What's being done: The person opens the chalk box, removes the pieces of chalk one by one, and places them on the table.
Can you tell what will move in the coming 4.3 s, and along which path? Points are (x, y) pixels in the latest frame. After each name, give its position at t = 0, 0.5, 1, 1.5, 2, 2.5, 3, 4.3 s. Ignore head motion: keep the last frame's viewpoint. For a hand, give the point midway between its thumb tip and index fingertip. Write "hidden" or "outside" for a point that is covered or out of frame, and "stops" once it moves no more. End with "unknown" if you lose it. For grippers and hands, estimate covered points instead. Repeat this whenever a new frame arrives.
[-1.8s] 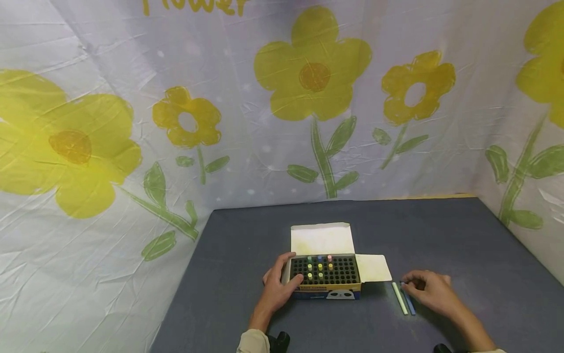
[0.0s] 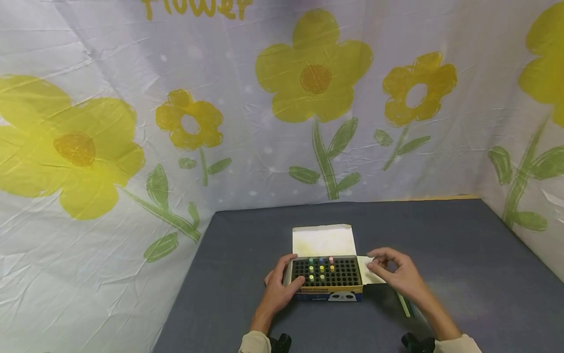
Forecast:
orange-yellow chalk stick: (332, 269) (332, 269) (332, 269) (332, 269) (332, 268) (332, 268) (332, 267) (343, 262)
right hand: (362, 261) (343, 264) (332, 265) (326, 267) (326, 268) (325, 266) (324, 265) (339, 249)

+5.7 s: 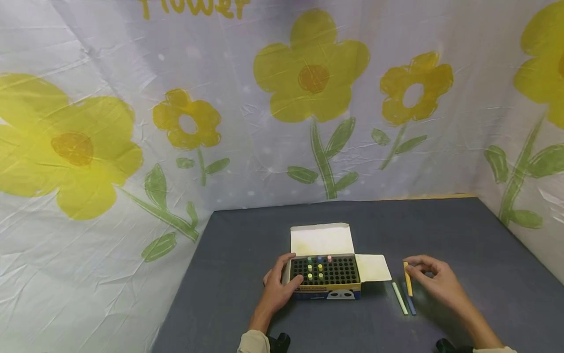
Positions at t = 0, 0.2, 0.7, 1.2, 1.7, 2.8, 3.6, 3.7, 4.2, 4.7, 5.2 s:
orange-yellow chalk stick: (408, 279) (414, 286) (417, 296) stops
right hand: (399, 263) (402, 270) (402, 280) (402, 284) (401, 280) (367, 256) (339, 253) (335, 253) (326, 259) stops

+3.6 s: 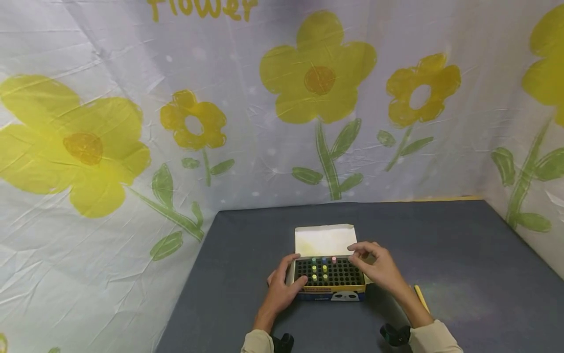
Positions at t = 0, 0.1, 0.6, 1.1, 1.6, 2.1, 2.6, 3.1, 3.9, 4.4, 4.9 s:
pink chalk stick: (334, 260) (334, 260) (334, 260) (334, 258) (334, 259) (334, 259) (333, 256) (334, 256) (339, 252) (355, 258) (378, 265)
right hand: (343, 254) (340, 255) (331, 261) (329, 260) (328, 260) (328, 260) (327, 258) (327, 255) (337, 242) (350, 245) (370, 250)

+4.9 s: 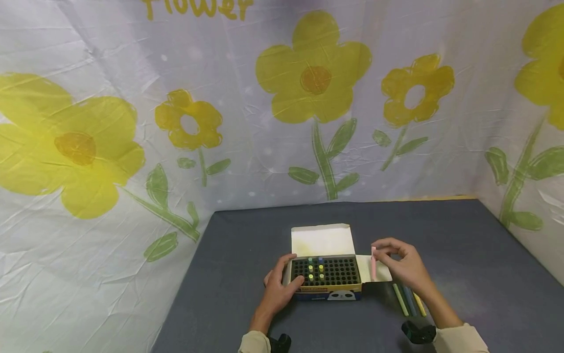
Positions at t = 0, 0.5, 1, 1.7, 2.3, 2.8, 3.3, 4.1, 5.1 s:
pink chalk stick: (374, 264) (399, 271) (425, 287) (424, 298) stops
right hand: (366, 249) (391, 255) (413, 271) (409, 283) (409, 277) (396, 264) (376, 256) (340, 261) (316, 278)

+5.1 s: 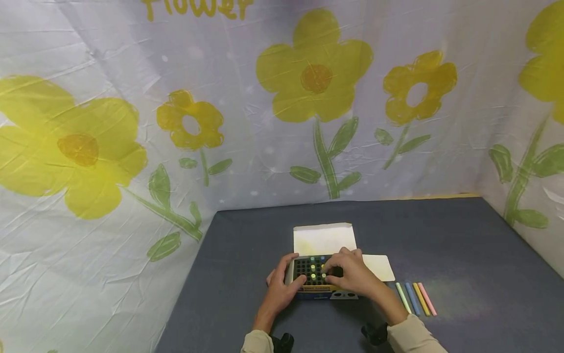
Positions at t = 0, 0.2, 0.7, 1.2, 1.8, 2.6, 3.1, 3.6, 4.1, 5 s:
yellow-green chalk stick: (324, 277) (324, 276) (324, 275) (322, 272) (325, 263) (352, 264) (374, 265) (399, 270) (427, 286) (436, 299)
right hand: (318, 277) (318, 277) (317, 276) (315, 270) (320, 252) (344, 249) (364, 251) (390, 254) (413, 269) (419, 283)

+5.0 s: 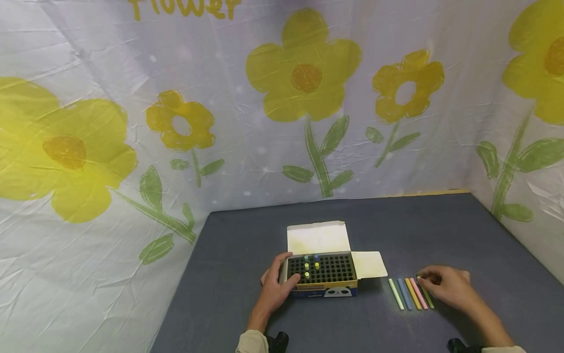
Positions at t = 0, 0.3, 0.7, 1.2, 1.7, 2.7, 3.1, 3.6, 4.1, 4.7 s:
right hand: (410, 278) (410, 279) (408, 272) (394, 256) (369, 253) (326, 259) (314, 263) (311, 266) (310, 265) (311, 258)

